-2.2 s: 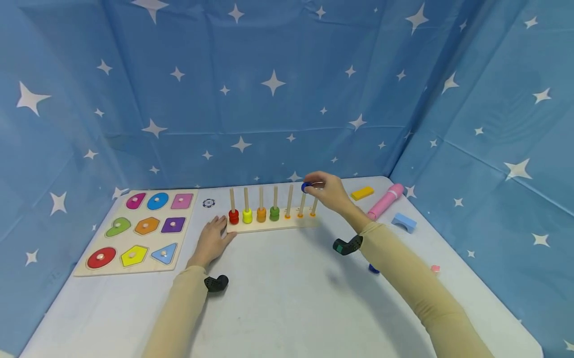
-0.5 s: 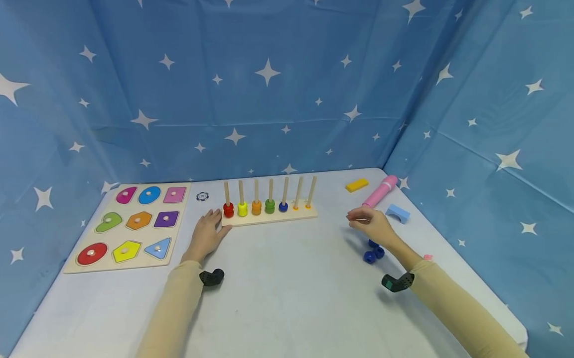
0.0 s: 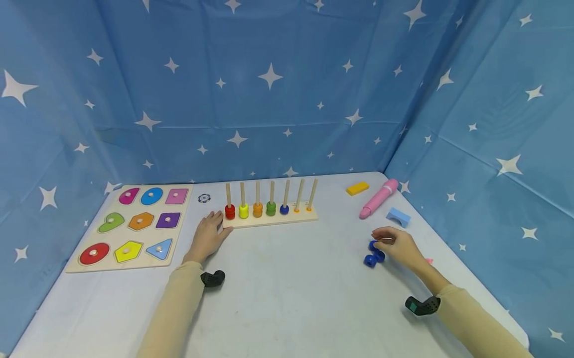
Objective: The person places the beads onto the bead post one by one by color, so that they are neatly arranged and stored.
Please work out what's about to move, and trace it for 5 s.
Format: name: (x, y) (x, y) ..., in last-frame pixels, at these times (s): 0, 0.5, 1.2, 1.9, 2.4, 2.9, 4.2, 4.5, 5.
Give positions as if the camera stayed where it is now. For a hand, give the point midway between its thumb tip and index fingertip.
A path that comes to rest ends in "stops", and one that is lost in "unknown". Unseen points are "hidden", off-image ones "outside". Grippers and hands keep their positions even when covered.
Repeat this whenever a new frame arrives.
blue wooden bead: (373, 246) (373, 245) (346, 210) (294, 178) (289, 177) (287, 178) (284, 206) stops
right hand: (378, 239) (378, 241) (348, 208) (297, 176) (290, 175) (290, 174) (358, 233) (375, 246) (386, 257)

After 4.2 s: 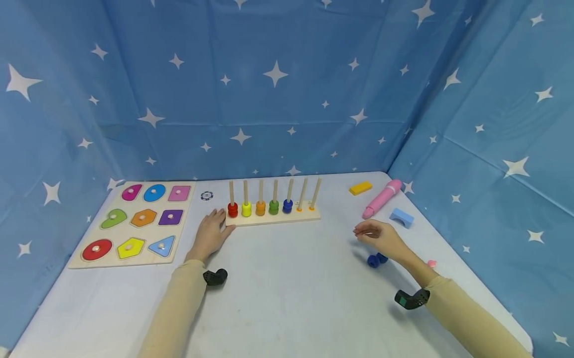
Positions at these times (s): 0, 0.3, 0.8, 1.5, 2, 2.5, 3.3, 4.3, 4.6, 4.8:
blue wooden bead: (382, 258) (382, 258) (384, 259) (369, 230) (327, 191) (297, 177) (289, 199) stops
right hand: (362, 233) (379, 246) (390, 258) (374, 229) (333, 188) (303, 174) (304, 175) (370, 244) (375, 260) (375, 262)

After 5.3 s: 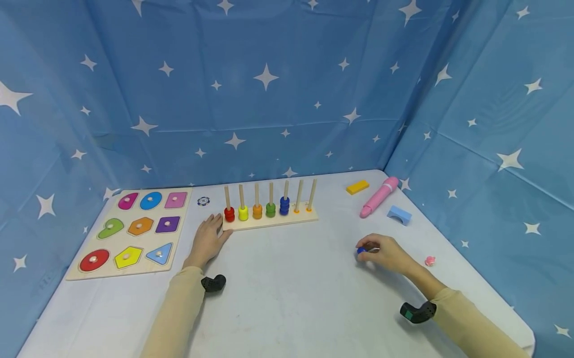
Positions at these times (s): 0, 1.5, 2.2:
blue wooden bead: (361, 252) (288, 179) (285, 196)
right hand: (362, 252) (288, 177) (291, 173)

